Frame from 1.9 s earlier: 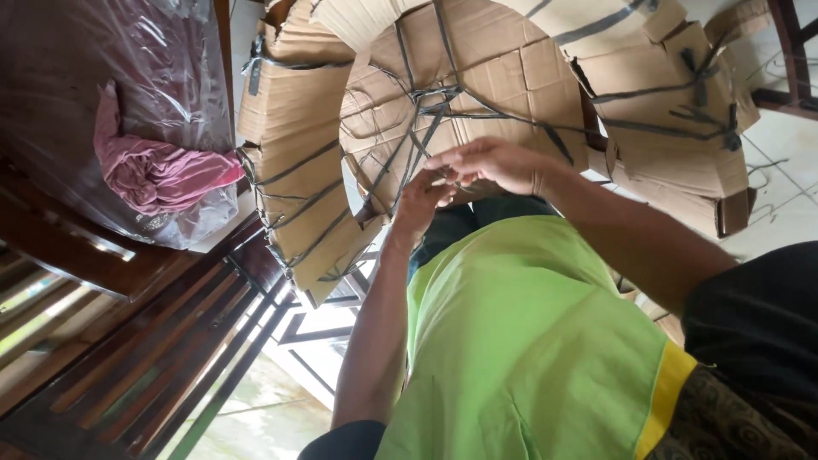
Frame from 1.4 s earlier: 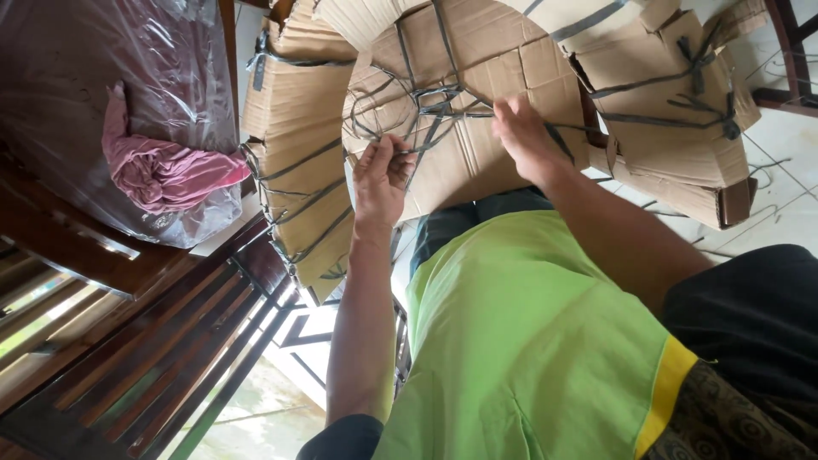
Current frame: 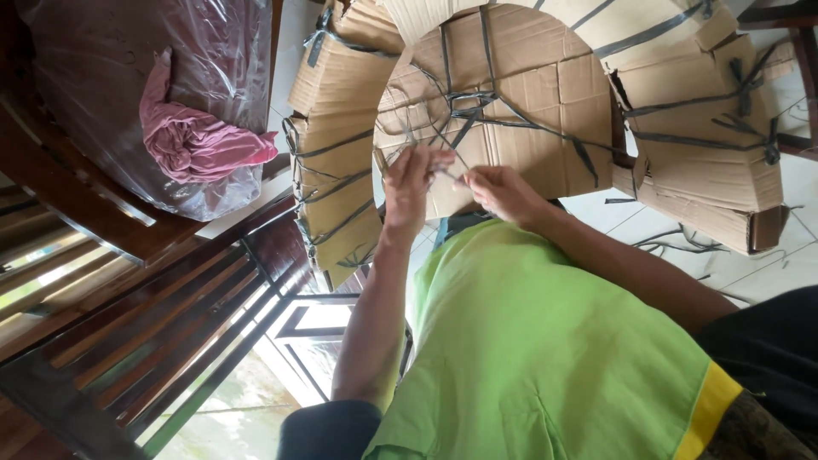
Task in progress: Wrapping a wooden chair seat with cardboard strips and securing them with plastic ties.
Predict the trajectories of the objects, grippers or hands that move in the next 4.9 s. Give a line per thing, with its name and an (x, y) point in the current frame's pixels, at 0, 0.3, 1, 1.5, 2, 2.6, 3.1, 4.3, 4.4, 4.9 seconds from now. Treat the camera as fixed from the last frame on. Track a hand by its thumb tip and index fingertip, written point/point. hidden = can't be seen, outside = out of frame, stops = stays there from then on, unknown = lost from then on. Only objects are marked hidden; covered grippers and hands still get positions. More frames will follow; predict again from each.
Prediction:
dark plastic tie string: (450, 176) (441, 213) (387, 192) (360, 225) (395, 191) (386, 201) (400, 189) (439, 193) (408, 215) (409, 208)
left hand: (423, 146)/(443, 155) (394, 188)/(410, 199) (391, 205)/(406, 223) (310, 186)/(330, 195) (386, 219)/(400, 228) (289, 171)/(297, 169) (303, 172)/(327, 162) (371, 192)/(397, 207) (381, 191)/(408, 210) (355, 180)/(380, 194)
right hand: (469, 174)/(468, 192) (464, 209)/(460, 223) (426, 188)/(415, 148) (384, 246)/(389, 237) (419, 139)/(403, 143) (439, 205)/(445, 225) (475, 196)/(478, 207) (529, 199)/(535, 182) (484, 204)/(489, 163) (440, 215)/(448, 223)

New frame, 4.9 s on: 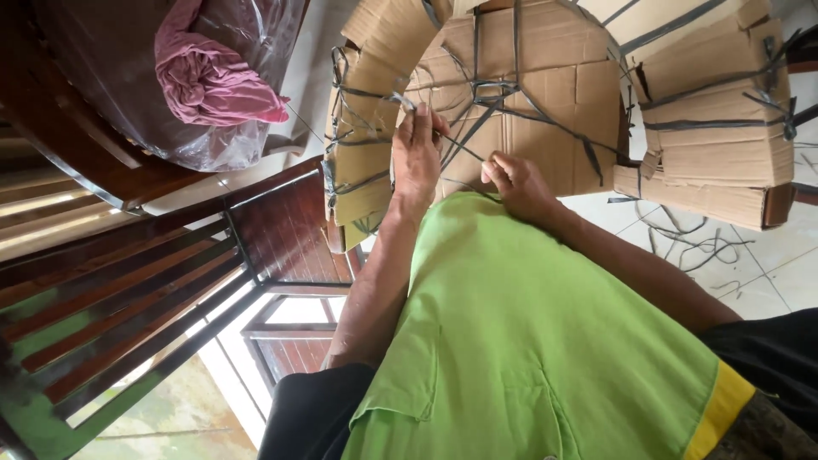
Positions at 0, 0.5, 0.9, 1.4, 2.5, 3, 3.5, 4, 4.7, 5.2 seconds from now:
dark plastic tie string: (463, 148) (476, 142) (468, 155) (490, 185) (509, 195) (505, 152) (494, 125) (499, 128) (495, 148) (491, 141)
left hand: (421, 103)/(441, 124) (416, 89)/(440, 116) (440, 106)/(452, 147) (479, 166)/(460, 181) (496, 158)/(478, 175) (501, 133)/(501, 138) (484, 138)/(485, 145) (480, 135)/(486, 140) (502, 162)/(492, 164) (490, 150)/(488, 149)
right hand: (487, 165)/(492, 176) (516, 170)/(519, 182) (523, 169)/(522, 149) (487, 162)/(475, 149) (496, 151)/(497, 150) (513, 127)/(512, 147) (503, 132)/(502, 143) (490, 142)/(498, 146) (499, 151)/(496, 152) (499, 143)/(498, 127)

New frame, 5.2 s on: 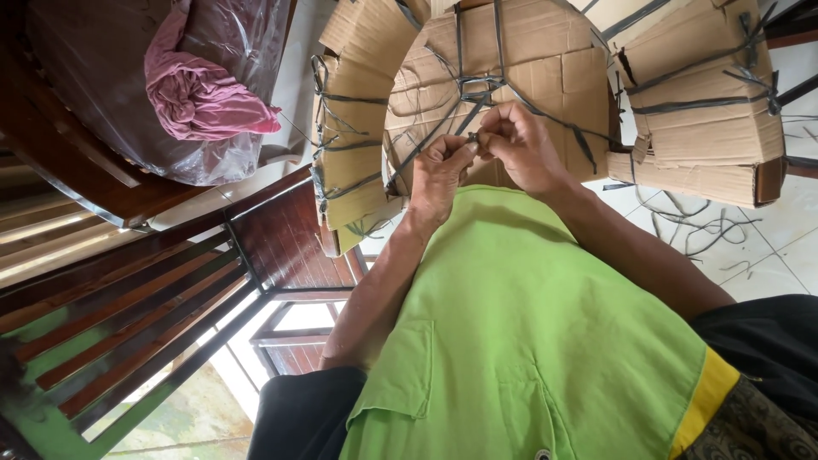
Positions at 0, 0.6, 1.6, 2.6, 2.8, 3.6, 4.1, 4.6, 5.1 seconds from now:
dark plastic tie string: (474, 138) (468, 135) (464, 133) (467, 134) (466, 136) (478, 143) (519, 107) (516, 164) (510, 143)
left hand: (474, 147)/(471, 146) (467, 142)/(468, 137) (458, 146)/(464, 143) (467, 144)/(465, 140) (467, 139)/(465, 136) (475, 147)/(481, 152) (456, 158)/(456, 162) (494, 168)/(481, 160) (511, 183)/(501, 185)
right hand: (482, 139)/(480, 123) (475, 138)/(468, 125) (468, 135)/(463, 130) (471, 127)/(468, 126) (472, 129)/(467, 126) (482, 132)/(492, 134) (606, 43)/(599, 62) (470, 132)/(483, 173) (497, 83)/(495, 61)

